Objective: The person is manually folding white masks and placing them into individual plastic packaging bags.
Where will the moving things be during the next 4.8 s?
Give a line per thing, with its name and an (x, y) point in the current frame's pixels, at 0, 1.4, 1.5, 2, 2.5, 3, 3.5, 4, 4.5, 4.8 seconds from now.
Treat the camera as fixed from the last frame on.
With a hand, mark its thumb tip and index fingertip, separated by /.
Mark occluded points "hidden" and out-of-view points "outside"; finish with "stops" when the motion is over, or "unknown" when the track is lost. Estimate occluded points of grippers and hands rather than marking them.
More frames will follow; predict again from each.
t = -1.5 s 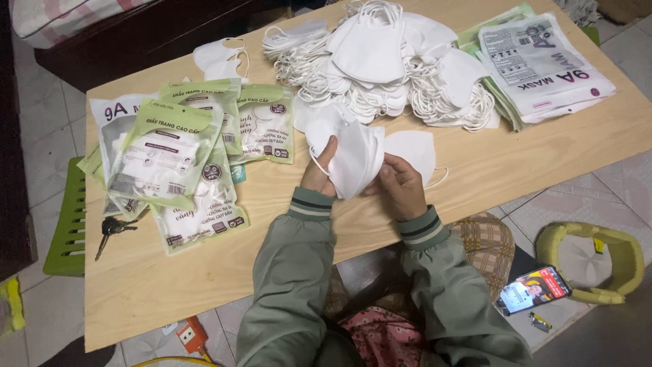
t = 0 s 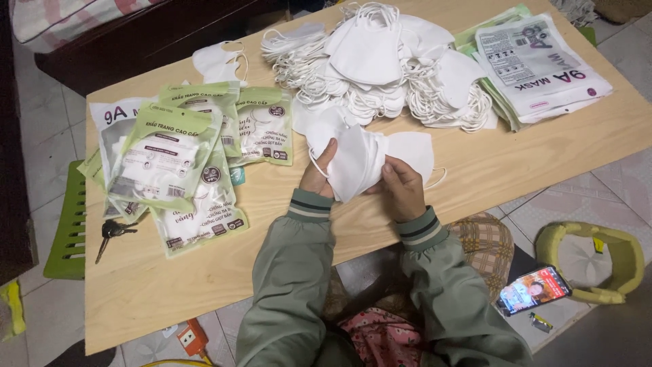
right hand: (385, 166)/(376, 157) (385, 166)/(386, 146) (389, 165)/(394, 142) (388, 164)/(390, 142) (388, 167)/(380, 155) (388, 166)/(390, 142) (387, 167)/(391, 143) (389, 165)/(387, 147) stops

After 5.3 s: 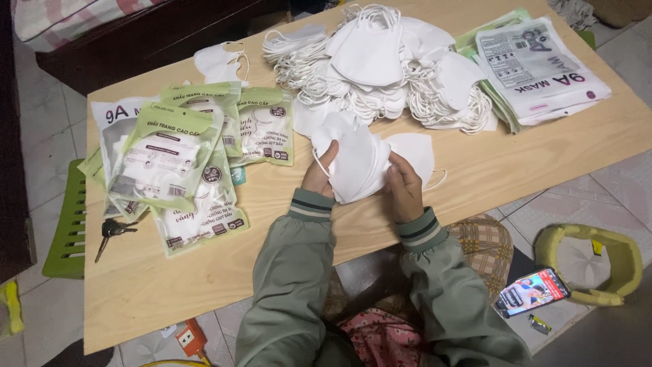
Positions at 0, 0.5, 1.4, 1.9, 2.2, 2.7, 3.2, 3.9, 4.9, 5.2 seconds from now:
stack of white masks: (359, 163) (358, 165) (366, 165) (429, 126) (405, 146) (398, 131) (407, 140) (400, 137) (327, 236) (330, 247)
white and purple 9A MASK bag: (542, 68) (542, 68) (542, 68) (542, 68) (542, 68) (542, 68) (544, 62) (331, 92) (242, 250) (234, 252)
left hand: (337, 139)/(347, 140) (341, 136)/(351, 137) (345, 142)/(350, 142) (347, 154)/(339, 146) (318, 151)/(300, 128) (517, 116)/(520, 112) (537, 109)/(536, 102) (313, 162)/(302, 146) (291, 249)/(292, 252) (281, 259)/(286, 267)
right hand: (397, 165)/(388, 149) (389, 167)/(391, 145) (371, 176)/(405, 139) (427, 154)/(463, 138) (419, 158)/(432, 142) (436, 149)/(449, 136) (478, 140)/(495, 128) (411, 151)/(428, 139) (346, 236)/(342, 216) (347, 236)/(336, 222)

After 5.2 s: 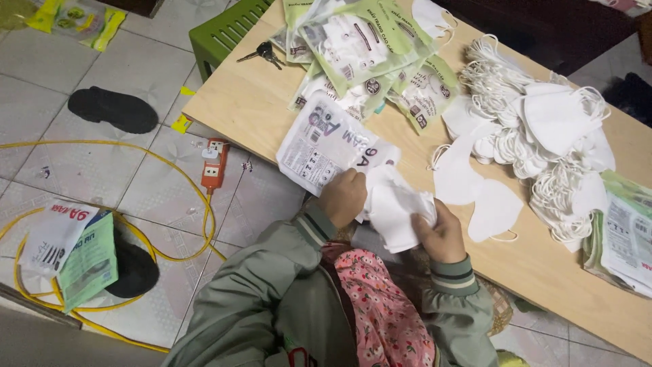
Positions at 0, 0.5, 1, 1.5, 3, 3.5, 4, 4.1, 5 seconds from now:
stack of white masks: (396, 209) (364, 167) (370, 178) (363, 196) hidden hidden hidden hidden hidden
white and purple 9A MASK bag: (332, 146) (347, 165) (356, 180) (355, 209) (356, 33) stops
single white mask: (455, 176) (455, 176) (455, 176) (455, 176) (429, 171) (441, 168) (413, 178) (406, 181) (414, 179)
single white mask: (495, 209) (495, 209) (495, 209) (495, 209) (495, 209) (487, 201) (449, 168) (442, 169) (445, 179)
left hand: (359, 182)/(357, 191) (378, 201)/(380, 204) (398, 235)/(399, 219) (338, 194)/(335, 185) (444, 157)/(441, 157) (443, 146)/(445, 122) (445, 146)/(441, 155) (431, 149)/(433, 146) (437, 151)/(448, 147)
right hand: (418, 213)/(419, 197) (388, 192)/(391, 182) (367, 200)/(369, 185) (374, 225)/(374, 201) (468, 178)/(461, 176) (505, 198)/(524, 195) (451, 158)/(480, 140) (467, 162)/(484, 148) (573, 205)/(594, 197)

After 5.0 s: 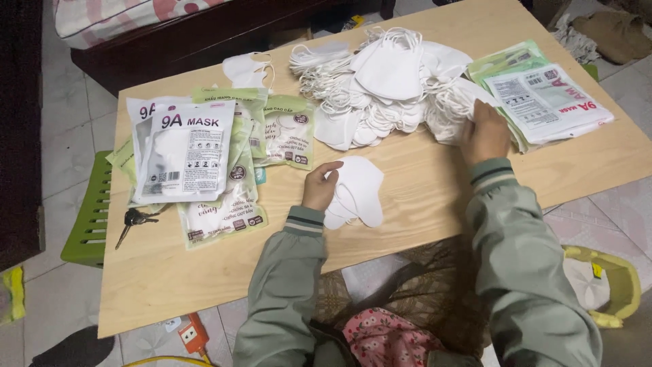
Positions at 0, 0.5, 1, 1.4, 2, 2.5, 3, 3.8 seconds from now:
small bundle of white masks: (456, 110) (428, 164) (421, 165) (420, 167) (432, 164) (422, 165) (422, 167) (432, 160)
right hand: (468, 120)/(477, 101) (423, 219)/(433, 185) (438, 165)/(455, 146) (441, 164)/(451, 150) (393, 175)/(395, 164) (438, 163)/(464, 143) (452, 152)/(459, 141) (414, 171)/(417, 167)

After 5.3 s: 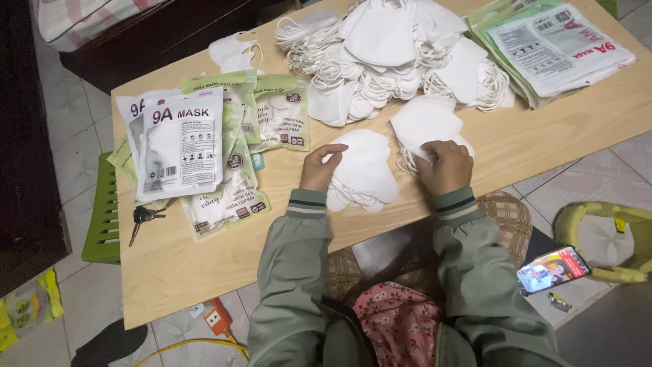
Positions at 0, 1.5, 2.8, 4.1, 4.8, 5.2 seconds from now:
left hand: (340, 152)/(342, 145) (336, 149)/(326, 133) (339, 147)/(341, 144) stops
right hand: (420, 158)/(425, 148) (431, 164)/(424, 149) (418, 157)/(419, 153) (373, 193)/(367, 178) (426, 151)/(422, 148) (366, 187)/(360, 180)

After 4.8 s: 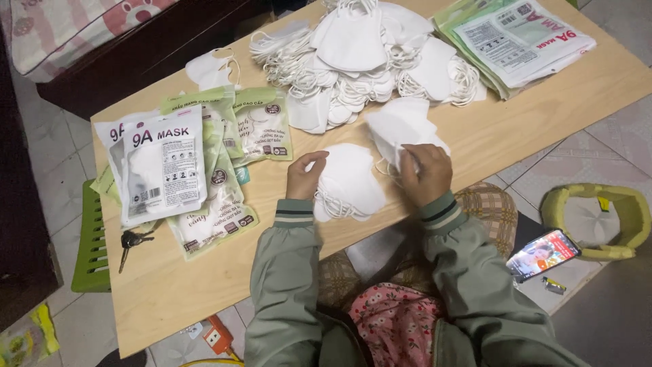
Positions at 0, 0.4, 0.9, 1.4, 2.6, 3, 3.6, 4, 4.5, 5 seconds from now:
stack of white masks with loose ear loops: (348, 180) (342, 178) (348, 182) (340, 169) (339, 183) (311, 135) (296, 151) (296, 153) (297, 157) (292, 127)
left hand: (322, 158)/(323, 151) (321, 150)/(326, 154) (323, 161)/(320, 150) (302, 152)/(327, 151) (314, 154)/(335, 159) (293, 163)/(295, 139) (301, 137)/(279, 149) (304, 147)/(288, 137) (302, 152)/(275, 142) (281, 116)/(279, 112)
right hand: (405, 151)/(402, 148) (350, 192)/(345, 185) (364, 174)/(376, 147) (353, 177)/(367, 147) (354, 180)/(361, 156) (318, 155)/(314, 137) (305, 156)/(298, 143) (306, 157)/(298, 144) (308, 159)/(300, 148) (324, 117)/(309, 116)

